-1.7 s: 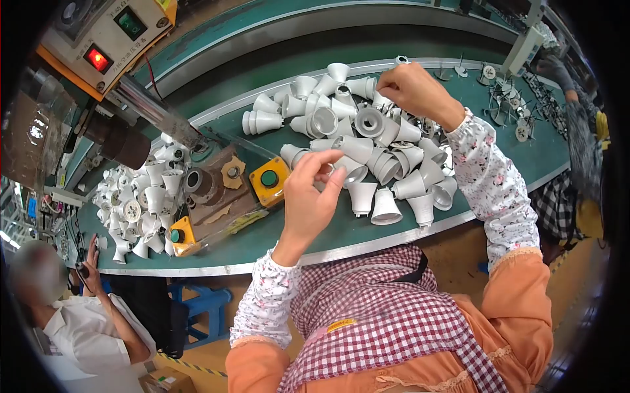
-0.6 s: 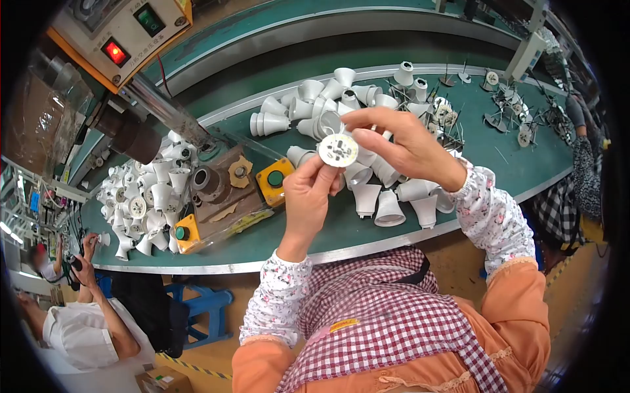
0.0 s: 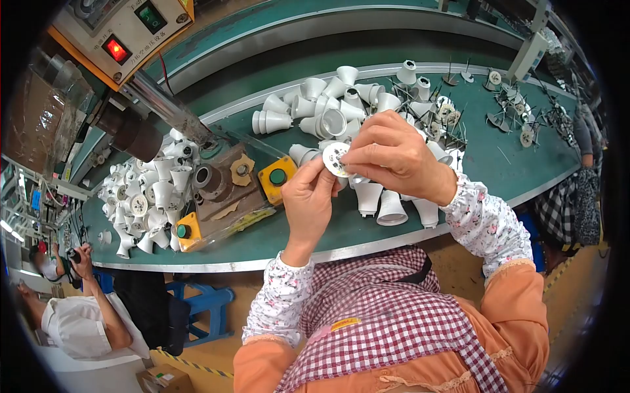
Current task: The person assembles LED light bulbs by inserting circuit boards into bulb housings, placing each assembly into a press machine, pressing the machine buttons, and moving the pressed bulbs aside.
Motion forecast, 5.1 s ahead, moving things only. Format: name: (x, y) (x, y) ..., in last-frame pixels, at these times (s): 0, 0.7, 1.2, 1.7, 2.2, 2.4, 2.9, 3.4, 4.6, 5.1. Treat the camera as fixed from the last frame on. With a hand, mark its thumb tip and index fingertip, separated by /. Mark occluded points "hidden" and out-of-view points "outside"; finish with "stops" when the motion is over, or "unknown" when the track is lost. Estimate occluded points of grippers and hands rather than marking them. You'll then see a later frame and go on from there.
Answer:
round LED circuit board: (339, 159) (348, 158) (379, 142) (391, 117) (373, 91) (366, 94) (378, 150) (380, 164) (167, 197) (177, 167)
white bulb housing: (256, 122) (256, 122) (256, 122) hidden hidden hidden (356, 162) (378, 167) (188, 193) (188, 171)
left hand: (333, 164)/(337, 155) (342, 170)/(338, 161) (310, 165)/(317, 155) (265, 112)/(258, 116) (267, 117)/(257, 113) (273, 128)/(245, 107) (375, 175)/(352, 136) (397, 182)/(375, 138) (175, 202)/(163, 178) (177, 166)/(170, 148)
right hand: (351, 169)/(350, 159) (350, 181)/(344, 140) (376, 162)/(365, 128) (389, 136)/(378, 101) (376, 106)/(360, 75) (376, 118)/(352, 77) (387, 171)/(377, 133) (395, 158)/(389, 146) (398, 151)/(389, 135) (368, 159)/(362, 155)

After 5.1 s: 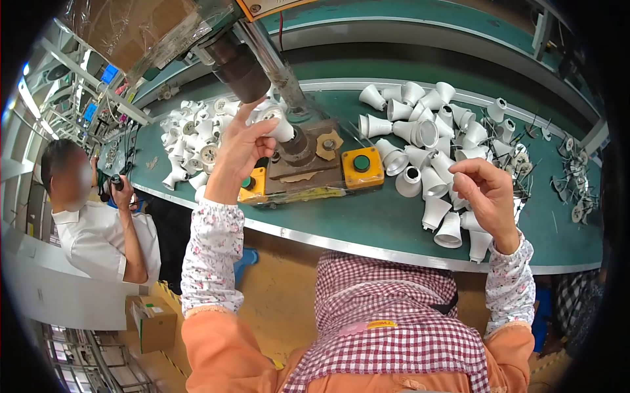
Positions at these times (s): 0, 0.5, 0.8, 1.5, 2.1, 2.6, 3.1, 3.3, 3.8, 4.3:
round LED circuit board: (530, 131) (530, 131) (530, 131) (530, 131) (530, 131) (530, 131) (488, 125) (449, 164) (416, 195) (425, 208)
left hand: (271, 118)/(266, 99) (281, 118)/(282, 104) (248, 144)/(242, 129) (259, 186)/(244, 163) (204, 104)/(194, 91) (211, 111)/(206, 106) (469, 185)/(476, 177) (455, 165)/(474, 171) (422, 199)/(430, 192) (429, 209)/(435, 202)
right hand: (456, 178)/(451, 172) (419, 174)/(413, 164) (393, 173)/(368, 161) (394, 169)/(363, 155) (512, 163)/(503, 135) (540, 138)/(545, 131) (501, 150)/(500, 135) (463, 209)/(462, 197) unknown

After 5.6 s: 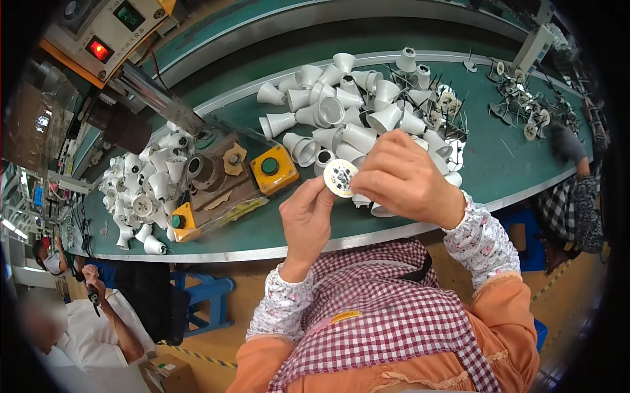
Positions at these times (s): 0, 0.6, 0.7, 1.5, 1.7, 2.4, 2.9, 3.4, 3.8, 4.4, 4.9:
round LED circuit board: (342, 178) (357, 181) (364, 174) (350, 151) (345, 160) (331, 168) (158, 164) (181, 152) (182, 152) hidden hidden
white bulb housing: (266, 127) (266, 127) (266, 127) (329, 162) (331, 166) (329, 170) (174, 162) (191, 160) (192, 161) (192, 161) (137, 149)
left hand: (334, 188)/(333, 177) (350, 192)/(346, 185) (355, 185)/(351, 176) (347, 179)/(323, 136) (351, 179)/(329, 136) (341, 173)/(326, 142) (157, 163)/(159, 147) (177, 153)/(181, 137) (176, 228)/(162, 213) (194, 234)/(175, 218) (136, 146)/(124, 144)
right hand: (361, 186)/(364, 179) (362, 209)/(343, 159) (368, 188)/(359, 153) (351, 170)/(340, 130) (347, 179)/(336, 139) (346, 160)/(341, 146) (328, 167)/(318, 148) (326, 172)/(318, 157) (308, 170)/(280, 166) (300, 164)/(270, 163) (317, 150)/(287, 151)

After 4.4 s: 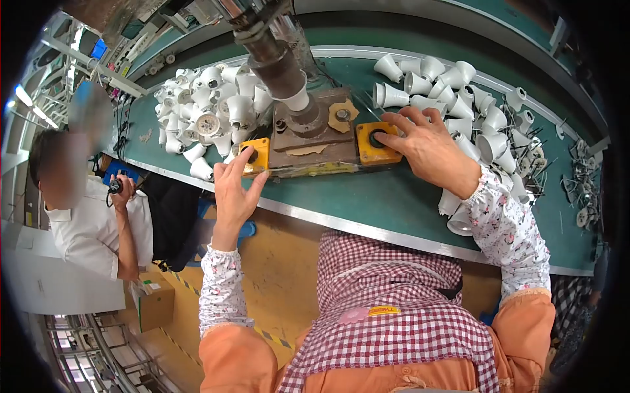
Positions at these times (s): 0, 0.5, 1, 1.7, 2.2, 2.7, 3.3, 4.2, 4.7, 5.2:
white bulb housing: (295, 98) (228, 63) hidden hidden hidden hidden hidden hidden hidden hidden
round LED circuit board: hidden hidden hidden hidden (500, 156) (469, 140) (472, 171) (473, 175) (477, 192) (528, 162)
left hand: (265, 175)/(250, 150) (235, 57)/(216, 52) (202, 72)/(206, 65) (440, 172)/(449, 158) (487, 152)/(490, 154) (465, 151)/(474, 151) (464, 180)/(469, 163) (470, 195)/(474, 183) (464, 201)/(469, 191) (385, 85)/(370, 79)
right hand: (410, 150)/(382, 136) (451, 150)/(428, 138) (490, 138)/(482, 126) (513, 145)/(507, 134) (517, 134)/(514, 123) (501, 168)/(508, 140) (498, 169)/(487, 158) (483, 198)/(494, 189) (479, 211)/(483, 172) (517, 182)/(530, 142)

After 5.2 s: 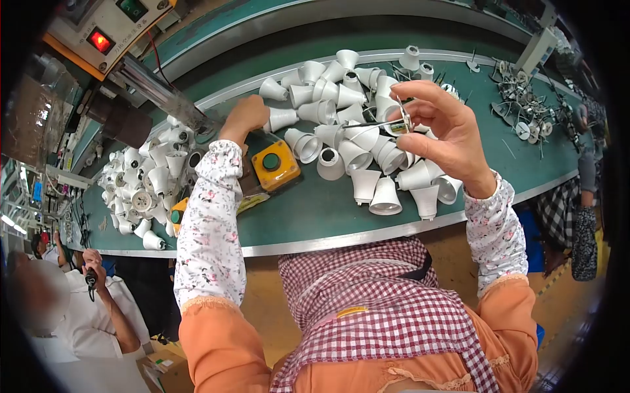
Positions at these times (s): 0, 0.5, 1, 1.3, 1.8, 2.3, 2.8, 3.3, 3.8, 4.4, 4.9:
round LED circuit board: (405, 115) (405, 96) (352, 144) (345, 163) (346, 166) (150, 167) (177, 149) (178, 149) hidden hidden hidden
white bulb housing: (270, 120) (268, 92) (325, 159) (336, 167) (343, 169) (165, 164) (188, 156) (190, 156) (190, 156) (116, 154) hidden
left hand: (271, 109)/(258, 108) (266, 97)/(255, 97) (340, 173)/(314, 129) (350, 180)/(332, 137) (363, 184)/(340, 135) (151, 170)/(146, 151) (175, 148)/(175, 134) (156, 185)/(153, 174) (188, 227)/(178, 213) (120, 150)/(110, 151) (123, 157)/(117, 151)
right hand: (398, 141)/(392, 95) (405, 122)/(392, 67) (362, 165)/(350, 128) (357, 178)/(345, 145) (363, 162)/(355, 146) (346, 157)/(337, 135) (339, 172)/(332, 154) (304, 163)/(278, 157) (302, 160)/(272, 157) (332, 141)/(298, 124) (407, 62)/(400, 50)

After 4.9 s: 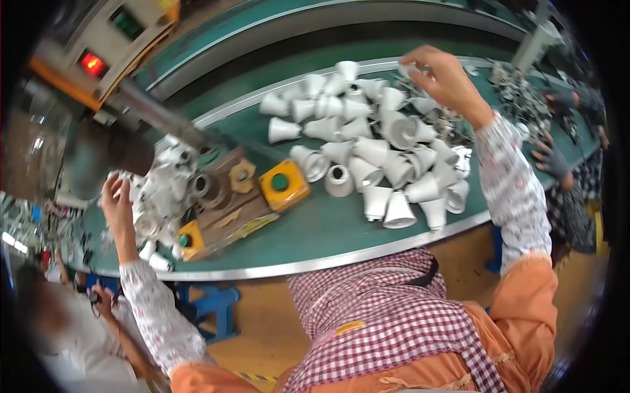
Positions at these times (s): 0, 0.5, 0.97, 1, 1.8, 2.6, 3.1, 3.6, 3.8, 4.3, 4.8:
round LED circuit board: hidden hidden (374, 109) (371, 119) (362, 163) (545, 121) (535, 155) (537, 153) hidden hidden hidden
round LED circuit board: hidden hidden hidden hidden hidden hidden hidden hidden hidden (489, 147) (426, 166)
left hand: (124, 180)/(117, 174) (272, 184)/(274, 174) (377, 127)/(392, 125) (375, 120)/(390, 120) (362, 163)/(362, 147) (352, 147)/(352, 136) (327, 200)/(329, 191) (317, 223)/(317, 215) (318, 225)/(318, 218) (341, 229)/(343, 218) (410, 176)/(419, 171)
right hand: (413, 75)/(405, 63) (399, 74)/(399, 71) (401, 128)/(399, 122) (399, 141)/(395, 136) (387, 159)/(373, 139) (540, 119)/(544, 118) (525, 153)/(539, 146) (531, 151)/(537, 149) (501, 161)/(502, 156) (496, 139)/(498, 136) (443, 181)/(450, 165)

